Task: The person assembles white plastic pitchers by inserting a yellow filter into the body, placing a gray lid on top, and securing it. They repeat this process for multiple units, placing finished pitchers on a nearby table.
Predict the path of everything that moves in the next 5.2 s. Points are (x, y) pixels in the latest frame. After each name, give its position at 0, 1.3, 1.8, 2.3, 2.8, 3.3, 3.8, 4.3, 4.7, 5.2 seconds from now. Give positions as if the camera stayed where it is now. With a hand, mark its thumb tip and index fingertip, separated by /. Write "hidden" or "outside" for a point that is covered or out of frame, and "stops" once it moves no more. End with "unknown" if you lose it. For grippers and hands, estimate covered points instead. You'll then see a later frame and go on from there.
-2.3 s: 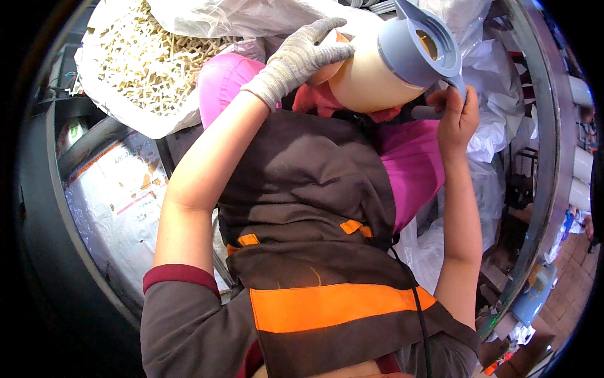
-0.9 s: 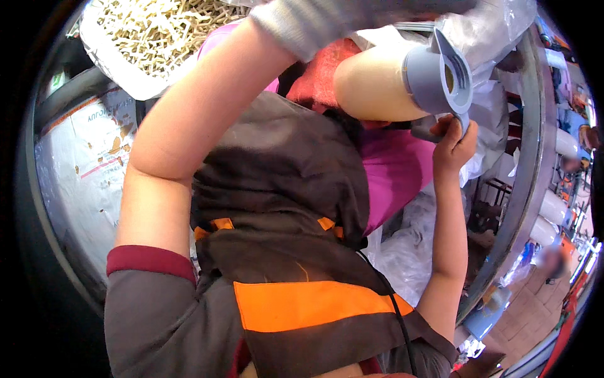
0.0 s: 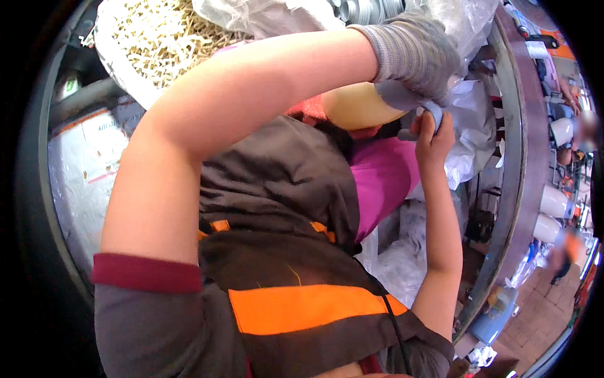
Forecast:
cream plastic pitcher body: (357, 107) (356, 102) (359, 105) (380, 159) (314, 96) (307, 42) (304, 79) (321, 108) (352, 103) (346, 208)
blue-gray pitcher top with handle: (401, 95) (387, 85) (388, 72) (394, 88) (226, 68) (208, 59) (213, 82) (228, 86) (247, 77) (343, 136)
round gray pitcher base: hidden hidden hidden hidden hidden (409, 32) (404, 91) (413, 136) (421, 149) hidden
left hand: (438, 86)/(447, 67) (456, 93)/(461, 57) (442, 67)/(451, 36) (353, 61)/(353, 58) (229, 37)/(246, 40) (195, 36)/(214, 33) (212, 47)/(235, 46) (225, 51)/(242, 50) (244, 58)/(267, 46) (349, 104)/(339, 103)
right hand: (428, 111)/(428, 118) (407, 115)/(417, 108) (408, 124)/(405, 124) (442, 119)/(425, 125) (360, 18)/(375, 16) (400, 80)/(407, 73) (400, 146)/(411, 112) (399, 146)/(420, 110) (403, 130)/(392, 115) (420, 213)/(391, 191)

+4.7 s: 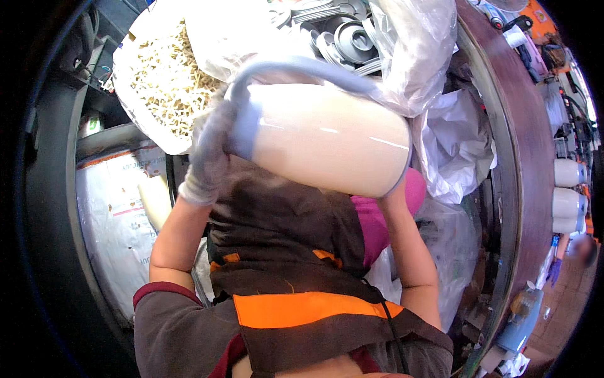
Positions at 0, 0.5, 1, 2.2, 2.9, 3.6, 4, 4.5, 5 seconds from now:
cream plastic pitcher body: (330, 137) (329, 224) (546, 189) hidden hidden hidden hidden hidden hidden
blue-gray pitcher top with handle: (244, 126) (320, 165) hidden hidden hidden hidden hidden hidden hidden
cream plastic pitcher body: (155, 200) (155, 200) (155, 200) (331, 137) (321, 244) (297, 228) (266, 224) (258, 219) (293, 231)
left hand: (237, 112)/(255, 100) (317, 138)/(314, 138) (150, 162)/(148, 165) (253, 130)/(255, 84) (329, 215)/(314, 201) (274, 108)/(276, 85) (320, 173)/(328, 183) (323, 176)/(333, 178) (351, 180)/(365, 168)
right hand: (385, 153)/(376, 142) (398, 222)/(375, 208) (514, 189)/(513, 185) (358, 184)/(354, 164) (343, 189)/(338, 186) (353, 192)/(349, 190) (411, 248)/(407, 252) (364, 268)/(369, 266) (451, 243)/(460, 235)

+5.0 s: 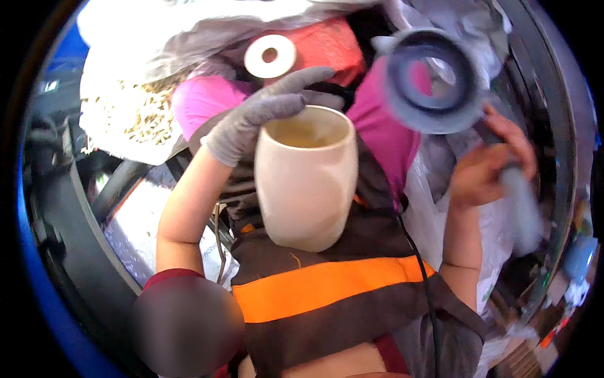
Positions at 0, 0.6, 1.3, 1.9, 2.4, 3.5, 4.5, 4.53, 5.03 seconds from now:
white cylindrical ring tool: (270, 57) (270, 57) (270, 57) (274, 56) (197, 4) outside (275, 53) stops
cream plastic pitcher body: (306, 180) (333, 177) (331, 189) (321, 200) (316, 78) (302, 70) (302, 115) (297, 114) (217, 69)
blue-gray pitcher top with handle: (435, 81) (302, 85) (289, 108) (309, 121) outside (319, 26) (199, 74) (192, 78) (139, 115)
left hand: (301, 103)/(330, 79) (228, 126)/(282, 80) (250, 117)/(291, 103) (262, 74)/(275, 51) outside (312, 12)/outside (189, 65)/(209, 61) (179, 67)/(201, 63) (127, 113)/(148, 94)
right hand: (487, 145)/(497, 130) (349, 86)/(341, 76) (334, 98)/(329, 85) (357, 108)/(374, 131) (399, 25)/(393, 33) (348, 43)/(359, 27) outside outside outside

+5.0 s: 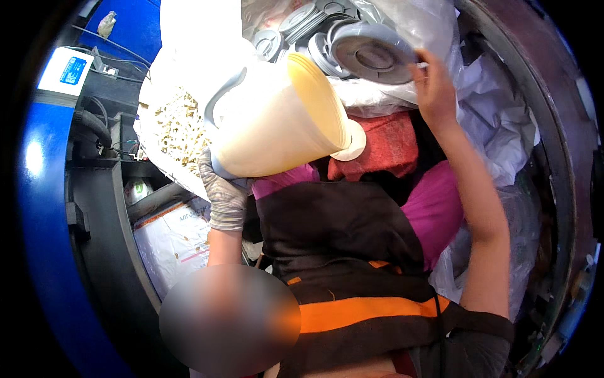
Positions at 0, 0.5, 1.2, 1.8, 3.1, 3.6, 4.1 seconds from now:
cream plastic pitcher body: (278, 121) (309, 136) (331, 158) (374, 184) hidden hidden hidden
blue-gray pitcher top with handle: (216, 156) (242, 164) (259, 169) (284, 176) hidden hidden hidden
round gray pitcher base: (375, 54) (386, 144) (416, 174) (444, 193) hidden hidden hidden
cream plastic pitcher body: hidden hidden hidden hidden (210, 252) (189, 228) (336, 172)
left hand: (205, 151)/(226, 138) (230, 155)/(252, 143) (246, 159)/(269, 148) (257, 169)/(287, 147) (207, 186)/(205, 179) (171, 222)/(173, 226) (224, 200)/(230, 182)
right hand: (413, 66)/(416, 55) (403, 131)/(401, 115) (409, 190)/(421, 145) (462, 133)/(426, 107) unknown

